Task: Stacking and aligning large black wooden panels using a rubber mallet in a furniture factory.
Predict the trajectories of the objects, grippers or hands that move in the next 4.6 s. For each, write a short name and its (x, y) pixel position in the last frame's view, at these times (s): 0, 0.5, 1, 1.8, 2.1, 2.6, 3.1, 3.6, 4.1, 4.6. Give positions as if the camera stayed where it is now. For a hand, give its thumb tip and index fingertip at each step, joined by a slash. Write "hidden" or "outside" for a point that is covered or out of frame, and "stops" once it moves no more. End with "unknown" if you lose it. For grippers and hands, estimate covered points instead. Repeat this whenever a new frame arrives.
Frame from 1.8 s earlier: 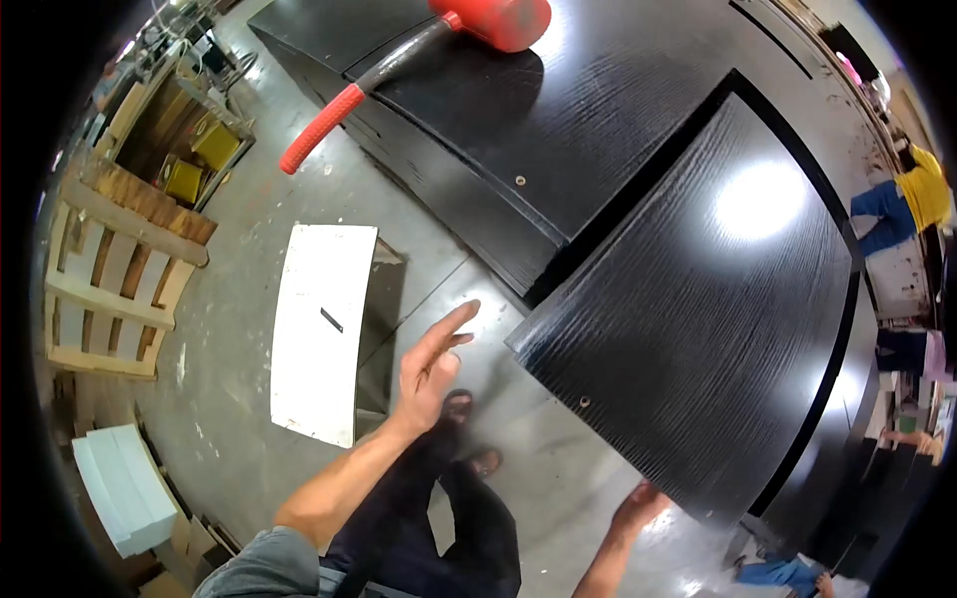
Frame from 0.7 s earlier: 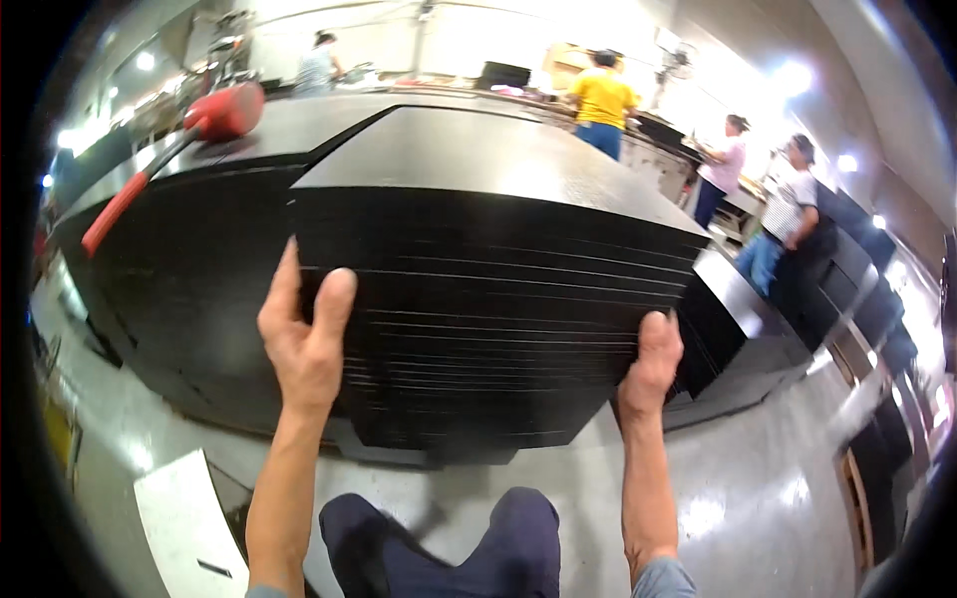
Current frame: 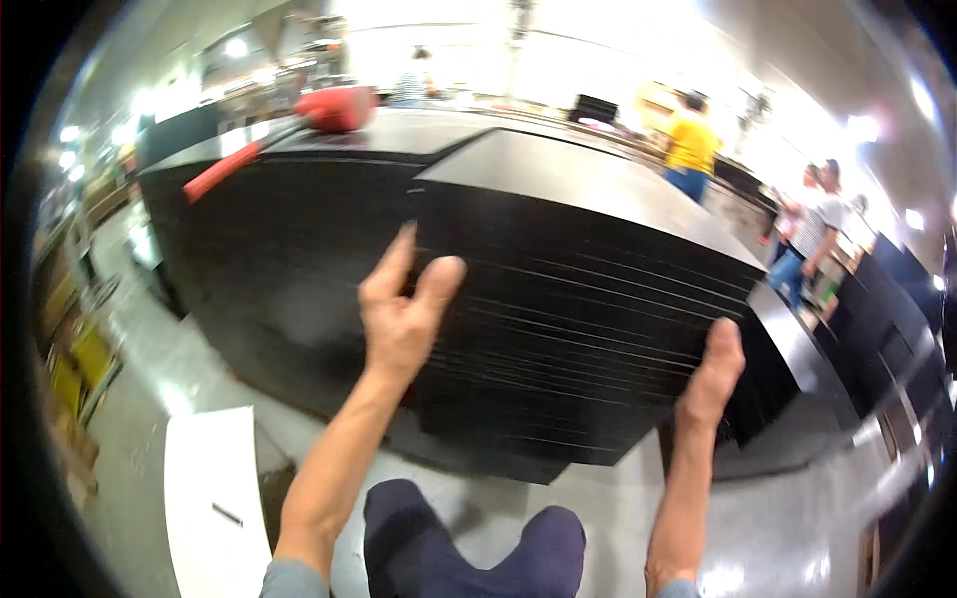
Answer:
left hand: (456, 261)/(428, 224) (447, 252)/(397, 182) (421, 181)/(433, 179) (447, 241)/(428, 216) (442, 240)/(436, 234) (448, 227)/(445, 221) (445, 228)/(438, 235) (440, 224)/(440, 229) (416, 249)/(416, 219) (422, 244)/(419, 220)
right hand: (722, 324)/(699, 315) (748, 303)/(749, 266) (749, 302)/(755, 273) (707, 309)/(723, 273) (716, 308)/(717, 274) (735, 301)/(721, 273) (730, 299)/(706, 308) (731, 295)/(723, 282) (722, 309)/(701, 291) (727, 306)/(707, 289)

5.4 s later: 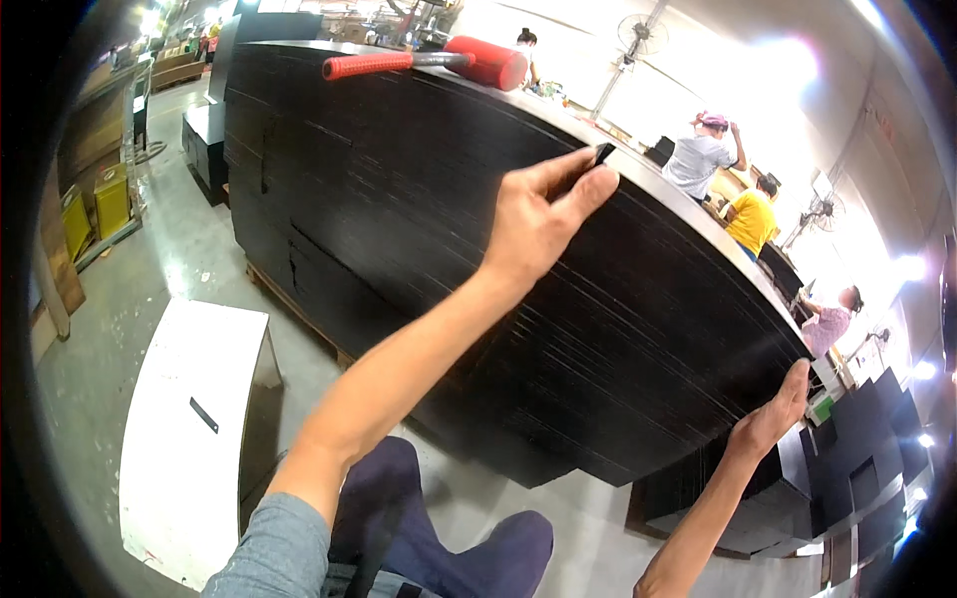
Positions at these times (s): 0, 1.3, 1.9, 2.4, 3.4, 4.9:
red rubber mallet: (452, 58) (452, 58) (452, 58) (452, 58) hidden (312, 375)
left hand: (615, 172)/(596, 155) (541, 316)/(532, 312) (503, 373)/(493, 350) (505, 403)/(482, 358) (437, 78)/(434, 52) (338, 396)/(343, 402)
right hand: (801, 365)/(796, 345) (683, 446)/(701, 424) (614, 474)/(629, 457) (621, 480)/(619, 467) (646, 463)/(646, 445) (624, 458)/(623, 450)

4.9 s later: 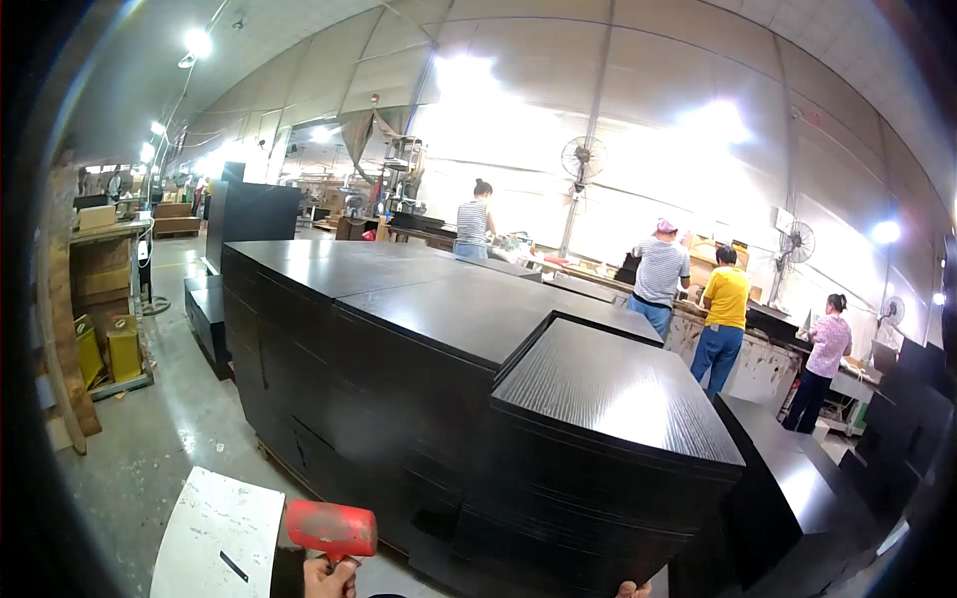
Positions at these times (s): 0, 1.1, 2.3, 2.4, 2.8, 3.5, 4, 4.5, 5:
red rubber mallet: (332, 544) (391, 539) (433, 536) (426, 536) (429, 543) outside outside outside (504, 590)
left hand: (353, 560)/(358, 564) (398, 548)/(395, 562) (432, 549)/(426, 556) (430, 549)/(425, 555) (431, 555)/(421, 562) outside outside outside outside/(498, 584)
right hand: (624, 579)/(626, 572) (646, 577)/(641, 565) (645, 579)/(648, 551) (644, 577)/(648, 551) (642, 578)/(644, 553) (639, 584)/(638, 567) (639, 584)/(638, 592) (649, 582)/(636, 587) (648, 580)/(648, 563)

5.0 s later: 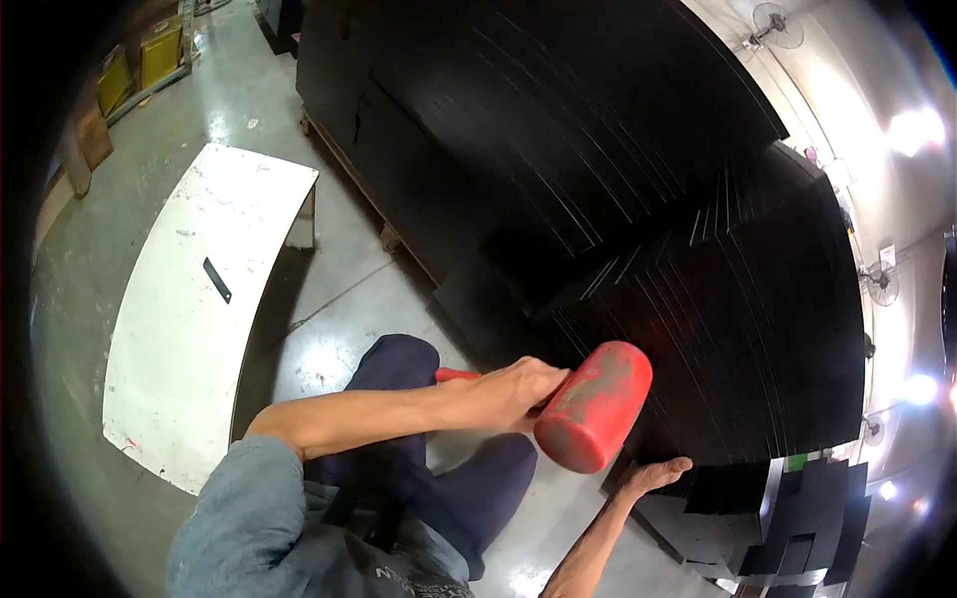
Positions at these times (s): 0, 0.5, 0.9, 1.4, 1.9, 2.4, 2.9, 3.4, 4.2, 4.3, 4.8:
red rubber mallet: (571, 404) (483, 257) (527, 269) (569, 194) (587, 203) (538, 368) (623, 535) (729, 515) (767, 478) (772, 486) (783, 474)
left hand: (557, 425)/(579, 398) (511, 290)/(511, 278) (541, 298)/(549, 279) (590, 236)/(579, 232) (597, 248)/(585, 241) (567, 403)/(563, 403) (668, 349)/(682, 266) (724, 268)/(694, 212) (723, 265)/(700, 212) (758, 279)/(736, 194) (759, 254)/(713, 153)
right hand: (685, 464)/(680, 436) (690, 465)/(691, 430) (687, 468)/(686, 434) (753, 469)/(768, 435) (759, 456)/(748, 432) (650, 464)/(708, 471) (589, 534)/(593, 521) (705, 520)/(699, 508) (744, 492)/(734, 478) (749, 495)/(738, 481) (763, 489)/(752, 472)

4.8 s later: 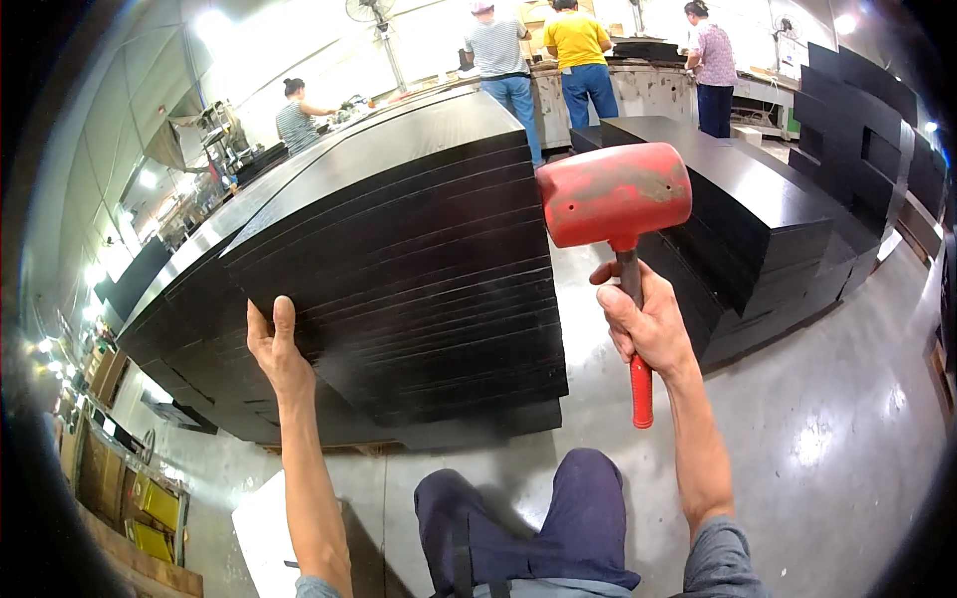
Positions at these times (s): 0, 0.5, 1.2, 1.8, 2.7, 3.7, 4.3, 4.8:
red rubber mallet: (622, 236) (635, 225) (625, 337) (628, 348) (612, 396) (593, 531) (537, 541) (570, 435)
left hand: (285, 299)/(264, 283) (284, 301)/(265, 286) (301, 323)/(291, 300) (322, 355)/(322, 337) (334, 371)/(329, 356) (279, 420)/(301, 386) (499, 186)/(542, 152) (512, 194)/(535, 177)
right hand: (608, 285)/(601, 282) (609, 282)/(602, 276) (607, 378)/(606, 374) (611, 384)/(606, 385) (598, 426)/(596, 435) (566, 539)/(553, 554) (508, 537)/(466, 553) (548, 419)/(505, 435)

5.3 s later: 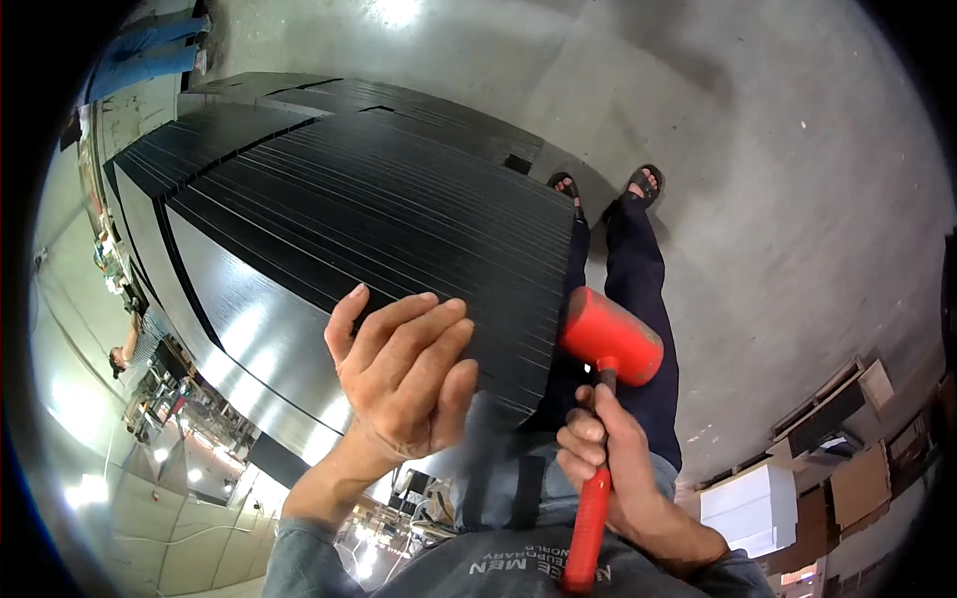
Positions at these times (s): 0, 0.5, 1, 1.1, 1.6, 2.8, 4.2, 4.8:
red rubber mallet: (609, 368) (590, 379) (594, 344) (597, 345) (603, 330) (600, 271) (777, 304) (341, 518)
left hand: (469, 357)/(463, 332) (463, 361)/(458, 336) (459, 356)/(457, 334) (458, 357)/(457, 335) (459, 357)/(453, 338) (455, 374)/(454, 346) (539, 526)/(509, 525) (508, 581)/(500, 545)
right hand: (604, 389)/(581, 396) (578, 402)/(561, 409) (584, 366)/(569, 373) (589, 365)/(573, 370) (592, 346)/(581, 353) (594, 277)/(586, 288) (806, 363)/(795, 336) (400, 561)/(364, 515)

